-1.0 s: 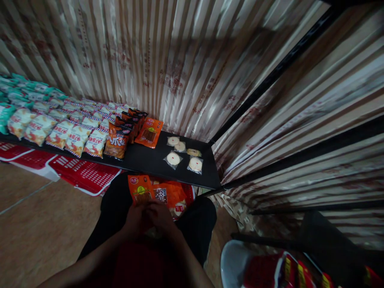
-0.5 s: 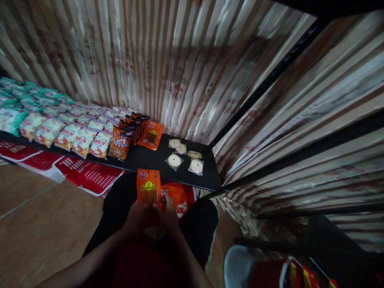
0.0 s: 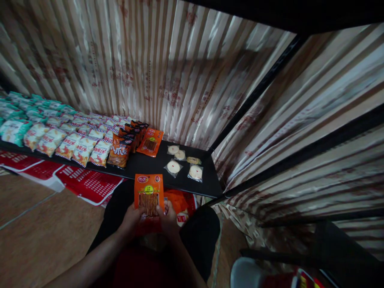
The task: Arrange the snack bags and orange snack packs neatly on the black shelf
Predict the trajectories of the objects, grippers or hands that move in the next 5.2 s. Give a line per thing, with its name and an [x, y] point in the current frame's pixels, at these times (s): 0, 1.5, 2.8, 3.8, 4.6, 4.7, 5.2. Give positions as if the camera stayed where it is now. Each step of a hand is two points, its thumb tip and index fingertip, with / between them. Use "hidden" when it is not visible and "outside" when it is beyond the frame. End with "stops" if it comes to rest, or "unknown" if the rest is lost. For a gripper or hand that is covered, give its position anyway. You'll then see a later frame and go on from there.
orange snack pack: [149, 200] [147, 169] [147, 160] [149, 150] [149, 147] stops
right hand: [158, 206]/[159, 206] [156, 172]/[155, 170] [155, 164]/[157, 158] [155, 154]/[156, 148] [156, 151]/[156, 145] stops

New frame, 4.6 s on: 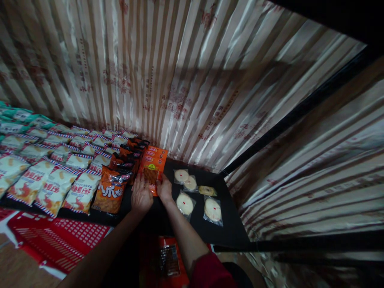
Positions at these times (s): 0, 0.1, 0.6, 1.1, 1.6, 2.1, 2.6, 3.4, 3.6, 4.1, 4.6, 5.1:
left hand: [148, 189]/[148, 180] [149, 187]/[148, 179] [150, 182]/[149, 174] [151, 182]/[149, 173] [151, 182]/[149, 173] [151, 181]/[149, 173] [151, 181]/[150, 173] [151, 181]/[150, 173] [151, 181]/[151, 173] [152, 181]/[151, 172] [155, 182]/[150, 173] [156, 183]/[151, 172]
right hand: [159, 181]/[159, 172] [159, 180]/[159, 172] [159, 180]/[160, 174] [162, 172]/[162, 168] [164, 167]/[163, 163] [164, 164]/[164, 163] [165, 164]/[166, 164] [166, 165]/[165, 164] [166, 165]/[166, 164] [152, 164]/[149, 159] [145, 167]/[144, 162] [146, 167]/[143, 160]

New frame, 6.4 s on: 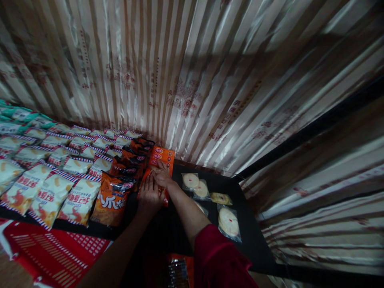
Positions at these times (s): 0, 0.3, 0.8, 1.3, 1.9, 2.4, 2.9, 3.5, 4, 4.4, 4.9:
left hand: [162, 190]/[157, 177] [162, 190]/[157, 179] [162, 191]/[157, 178] [159, 192]/[159, 179] [160, 192]/[160, 179] [160, 193]/[160, 180] [160, 192]/[160, 180] [161, 192]/[161, 181] [161, 194]/[163, 185] [163, 207]/[166, 200] [175, 269]/[181, 258]
right hand: [153, 171]/[149, 168] [152, 171]/[149, 167] [164, 172]/[163, 165] [164, 180]/[165, 173] [165, 181]/[166, 173] [164, 181]/[166, 173] [164, 181]/[166, 173] [165, 181]/[166, 173] [167, 192]/[165, 183] [169, 210]/[164, 198] [185, 270]/[174, 252]

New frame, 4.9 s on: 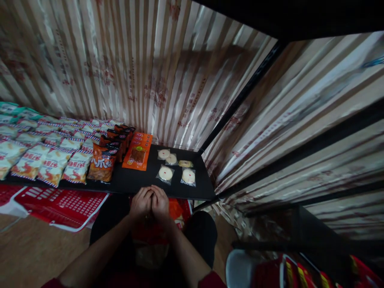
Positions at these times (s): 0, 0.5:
left hand: [150, 197]/[154, 193] [153, 236]/[156, 220]
right hand: [156, 196]/[149, 189] [160, 218]/[157, 211]

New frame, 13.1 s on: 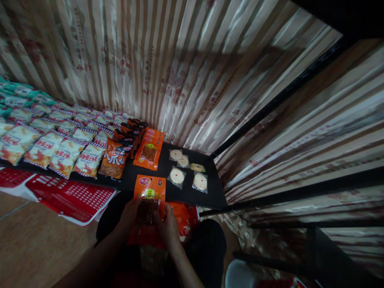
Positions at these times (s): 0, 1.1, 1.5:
orange snack pack: [148, 207] [143, 181] [145, 176]
right hand: [159, 212]/[160, 205] [152, 186]/[151, 180] [153, 181]/[152, 175]

